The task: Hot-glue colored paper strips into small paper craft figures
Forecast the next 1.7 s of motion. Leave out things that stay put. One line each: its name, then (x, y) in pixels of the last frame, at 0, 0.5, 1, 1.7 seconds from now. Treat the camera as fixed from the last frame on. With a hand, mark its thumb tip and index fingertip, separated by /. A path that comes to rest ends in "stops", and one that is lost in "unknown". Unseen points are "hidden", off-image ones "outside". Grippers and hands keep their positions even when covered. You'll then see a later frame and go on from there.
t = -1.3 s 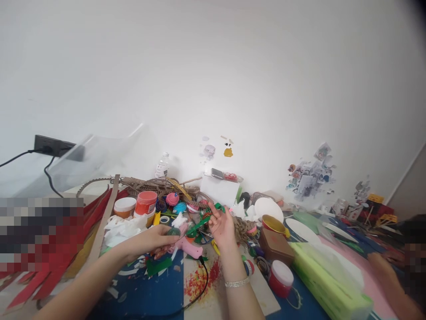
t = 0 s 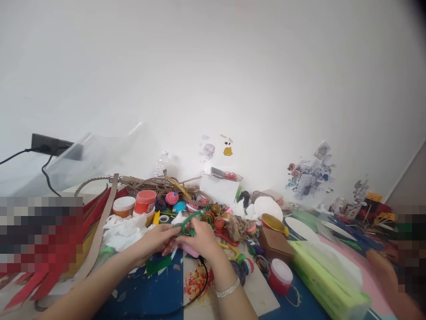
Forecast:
green paper strip: (190, 218) (183, 231) (181, 232) (180, 237)
left hand: (186, 225)/(176, 239) (184, 234)/(174, 245) (183, 239)/(173, 250) (187, 240)/(171, 253)
right hand: (176, 241)/(185, 230) (171, 250)/(184, 236) (171, 254)/(180, 240) (169, 258)/(180, 239)

